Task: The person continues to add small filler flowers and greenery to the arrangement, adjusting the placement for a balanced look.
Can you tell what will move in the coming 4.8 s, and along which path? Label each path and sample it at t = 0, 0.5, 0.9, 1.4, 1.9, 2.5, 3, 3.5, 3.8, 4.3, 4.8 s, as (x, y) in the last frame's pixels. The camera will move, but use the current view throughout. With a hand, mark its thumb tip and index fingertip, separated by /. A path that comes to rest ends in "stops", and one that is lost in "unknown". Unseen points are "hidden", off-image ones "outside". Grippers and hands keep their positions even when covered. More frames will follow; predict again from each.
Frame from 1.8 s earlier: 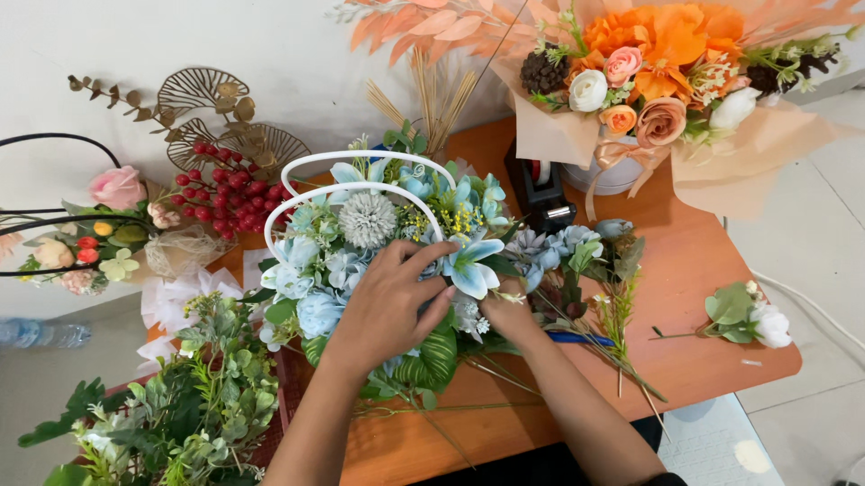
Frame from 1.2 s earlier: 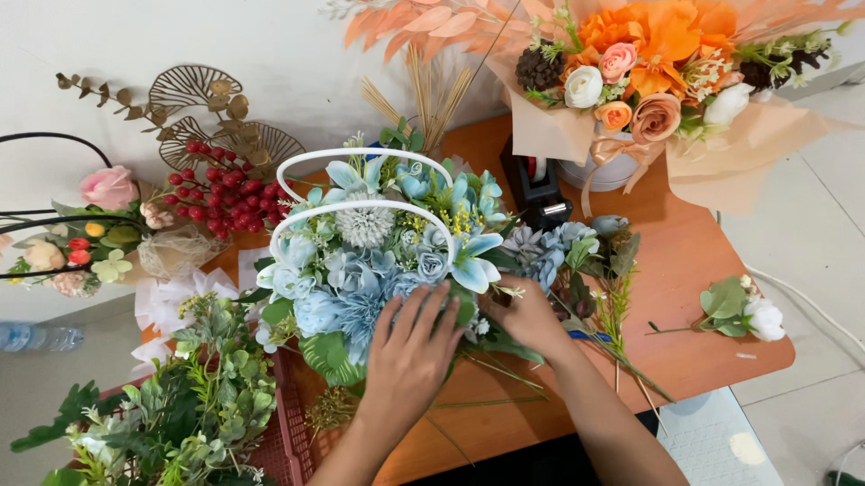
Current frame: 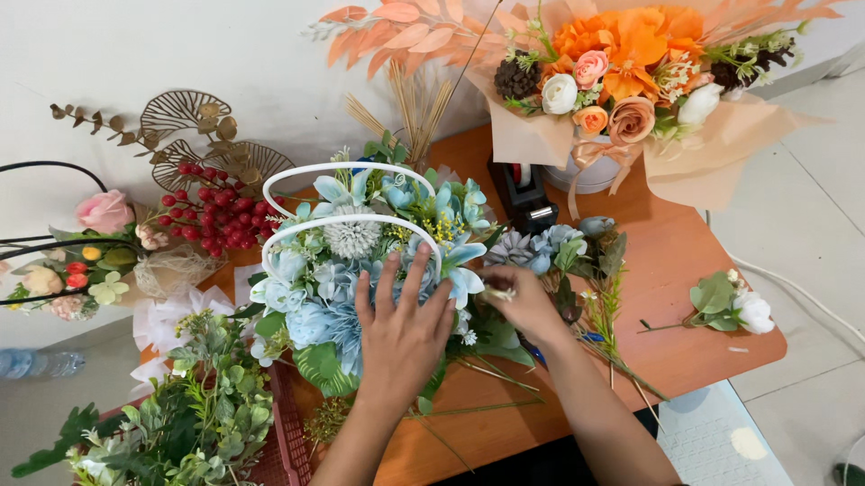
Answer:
blue flower basket with white handles: (369, 274) (369, 274) (369, 274) (369, 274) (369, 274) (369, 274) (382, 268) (393, 255) (389, 265) (375, 267) (375, 267)
small white filler sprig: (500, 293) (500, 284) (500, 278) (494, 262) (486, 240) stops
left hand: (453, 297)/(447, 285) (445, 300)/(444, 279) (462, 302)/(451, 274) (317, 387)/(296, 380) (313, 393)/(298, 392) (313, 351)/(304, 345) (333, 351)/(331, 343) (372, 345)/(349, 329) (320, 360)/(315, 349) (326, 331)/(321, 317) (324, 351)/(302, 338)
right hand: (478, 296)/(471, 273) (476, 289)/(464, 280) (466, 285)/(458, 264) (430, 379)/(461, 370) (468, 336)/(485, 333) (470, 302)/(473, 300) (459, 309)/(454, 307) (451, 304)/(456, 300) (481, 304)/(482, 289) (461, 280)/(453, 267) (461, 288)/(461, 271)

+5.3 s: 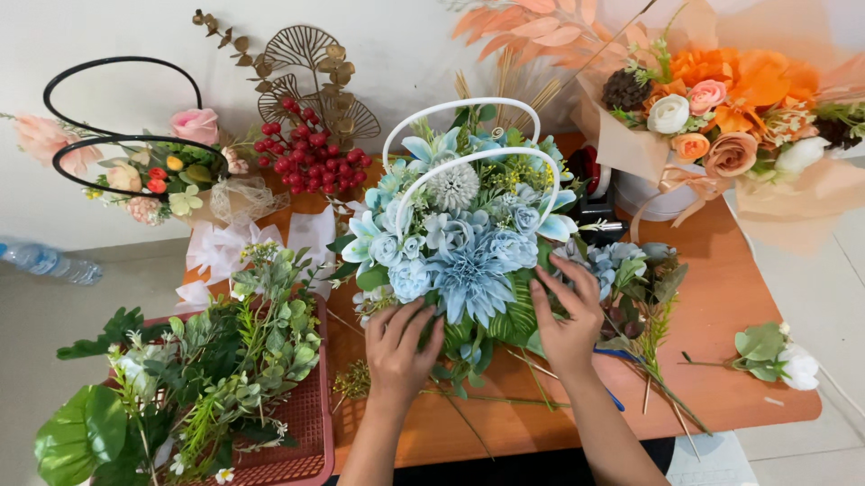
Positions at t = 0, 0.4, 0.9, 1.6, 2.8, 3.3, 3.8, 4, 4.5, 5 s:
left hand: (440, 315)/(432, 309) (427, 309)/(427, 305) (403, 307)/(403, 304) (423, 315)/(420, 306) (387, 313)/(394, 309) (391, 300)/(401, 308) (385, 295)/(382, 297) (401, 302)/(398, 300) (385, 328)/(391, 316) (402, 315)/(407, 346)
right hand: (535, 284)/(537, 268) (535, 282)/(534, 269) (422, 340)/(423, 323) (440, 285)/(446, 290) (435, 300)/(435, 286) (429, 339)/(415, 324) (437, 336)/(440, 333) (432, 336)/(436, 329) (477, 356)/(484, 337) (566, 293)/(565, 281)

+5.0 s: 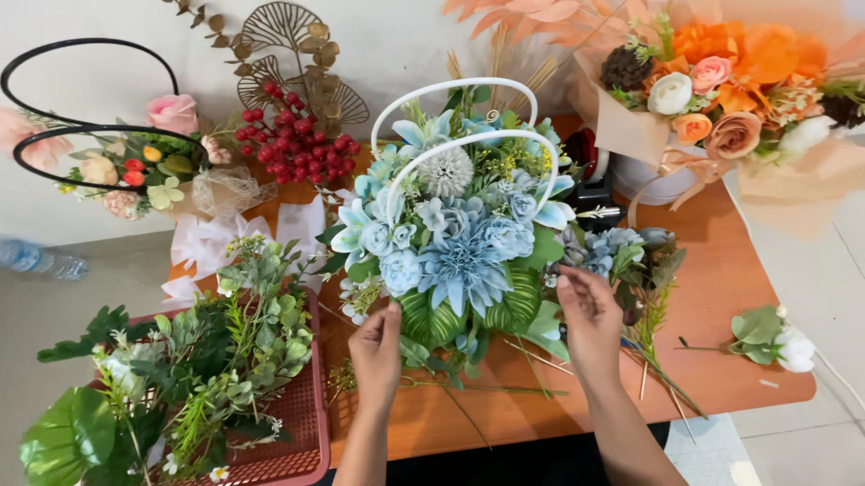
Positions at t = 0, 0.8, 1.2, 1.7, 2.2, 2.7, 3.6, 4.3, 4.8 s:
left hand: (395, 310)/(401, 342) (448, 356)/(436, 359) (496, 308)/(483, 342) (512, 329)/(514, 316) (497, 239)/(508, 229) (510, 298)/(519, 279) (522, 303)/(532, 293) (525, 323)/(539, 299) (542, 305)/(551, 291)
right hand: (562, 282)/(561, 270) (510, 284)/(513, 266) (522, 265)/(517, 253) (516, 271)/(516, 260) (531, 258)/(527, 250) (533, 250)/(525, 242) (545, 302)/(529, 301) (535, 243)/(533, 243) (528, 240)/(526, 244)

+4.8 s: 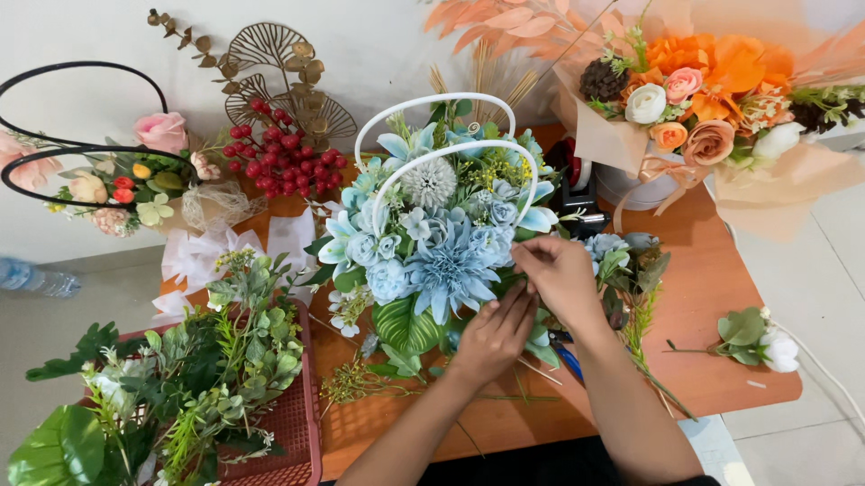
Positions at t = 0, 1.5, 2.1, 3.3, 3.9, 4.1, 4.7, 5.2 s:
left hand: (527, 312)/(536, 298) (527, 317)/(515, 283) (526, 304)/(531, 277) (399, 328)/(376, 317) (358, 303)/(355, 296) (356, 294)/(351, 281) (386, 259)/(406, 250) (416, 280)/(406, 266)
right hand: (512, 249)/(510, 252) (521, 253)/(544, 233) (536, 237)/(545, 226) (537, 248)/(548, 233) (531, 264)/(552, 248) (536, 267)/(544, 249) (422, 257)/(419, 250) (430, 265)/(434, 242)

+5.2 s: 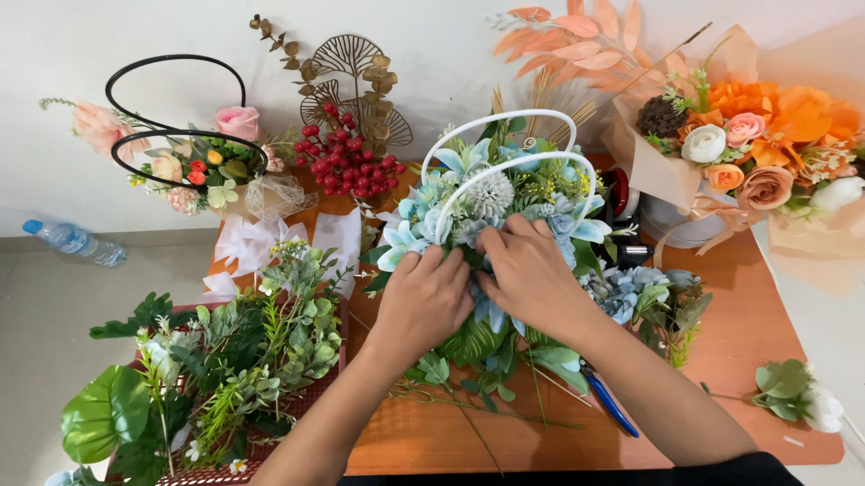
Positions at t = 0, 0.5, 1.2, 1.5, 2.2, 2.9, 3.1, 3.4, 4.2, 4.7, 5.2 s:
left hand: (468, 287)/(460, 273) (451, 276)/(451, 255) (448, 261)/(450, 245) (447, 265)/(452, 258) (460, 267)/(460, 267) (470, 257)/(472, 248) (463, 271)/(467, 255) (448, 312)/(427, 285) (461, 287)/(456, 274) (466, 279)/(461, 270) (431, 291)/(430, 281)
right hand: (480, 275)/(488, 253) (479, 281)/(494, 263) (476, 277)/(478, 268) (478, 283)/(492, 283) (482, 289)/(494, 287) (486, 287)/(498, 284) (475, 285)/(491, 288) (476, 277)/(480, 263) (480, 273)/(471, 261) (482, 246)/(473, 245) (489, 243)/(479, 224)

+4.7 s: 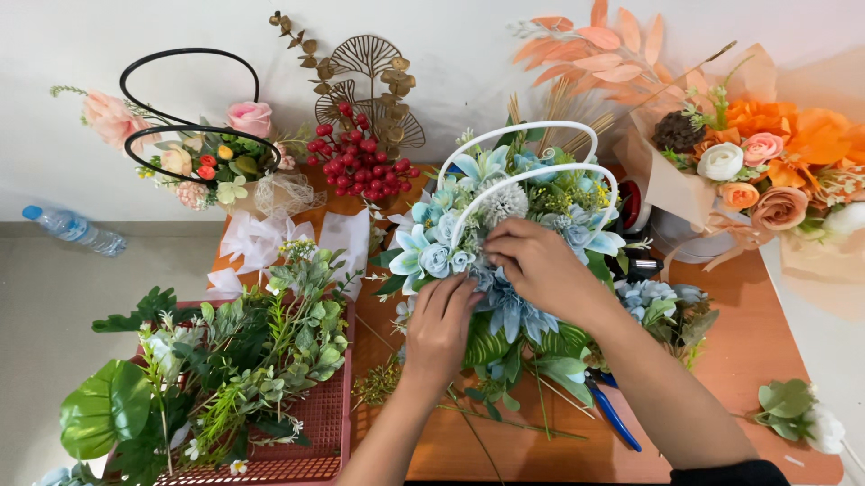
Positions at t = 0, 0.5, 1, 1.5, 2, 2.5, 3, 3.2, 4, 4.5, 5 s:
left hand: (478, 289)/(474, 280) (441, 299)/(441, 289) (458, 267)/(453, 251) (443, 260)/(429, 234) (430, 270)/(408, 243) (471, 336)/(440, 310) (462, 317)/(436, 307) (458, 327)/(426, 317) (502, 343)/(470, 346) (502, 378)/(447, 370) (492, 357)/(504, 369)
right hand: (495, 256)/(486, 254) (505, 254)/(495, 235) (481, 274)/(481, 271) (489, 262)/(481, 236) (551, 261)/(545, 241) (598, 254)/(597, 245) (593, 288)/(595, 271) (610, 329)/(622, 338) (564, 336)/(586, 330) (607, 243)/(609, 208) (602, 323)/(593, 328)

